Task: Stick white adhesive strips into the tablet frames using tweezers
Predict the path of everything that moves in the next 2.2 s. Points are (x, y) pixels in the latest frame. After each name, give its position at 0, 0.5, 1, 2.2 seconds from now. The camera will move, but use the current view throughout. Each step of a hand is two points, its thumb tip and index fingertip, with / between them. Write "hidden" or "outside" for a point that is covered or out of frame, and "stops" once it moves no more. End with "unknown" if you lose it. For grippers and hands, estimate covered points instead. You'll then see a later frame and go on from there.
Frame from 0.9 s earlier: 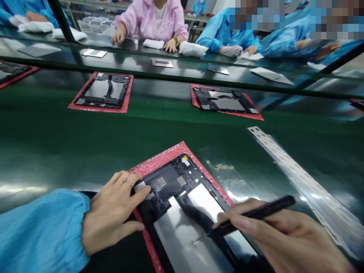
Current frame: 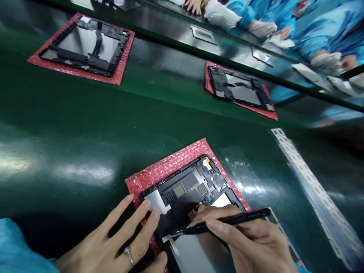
black tweezers: (223, 222) (223, 221) (225, 223) (242, 235)
left hand: (147, 259)/(175, 259) (147, 263)/(172, 254) (146, 257)/(166, 243) outside/(175, 238)
right hand: (208, 220)/(205, 223) (205, 219)/(205, 221) (207, 220)/(206, 223) (220, 229)/(218, 228)

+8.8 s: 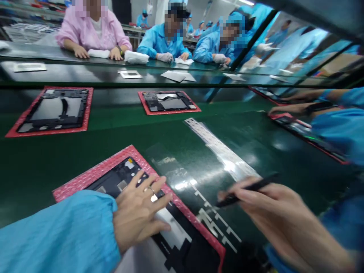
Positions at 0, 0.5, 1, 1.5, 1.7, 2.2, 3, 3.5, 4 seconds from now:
black tweezers: (246, 192) (180, 203) (119, 214) (118, 213) (116, 213) (116, 213) (120, 214) (122, 218) (118, 219)
black tablet frame on red bubble wrap: (142, 224) (137, 232) (130, 225) stops
small white adhesive strip: (203, 213) (144, 231) (81, 251) (78, 251) (76, 250) (86, 253) (91, 253) (86, 250) (86, 250)
left hand: (168, 226)/(168, 195) (86, 259)/(95, 213) outside/(95, 259) outside/(92, 261) outside/(93, 260) outside/(90, 257) outside/(97, 249) outside/(94, 245) (82, 272)/(92, 246)

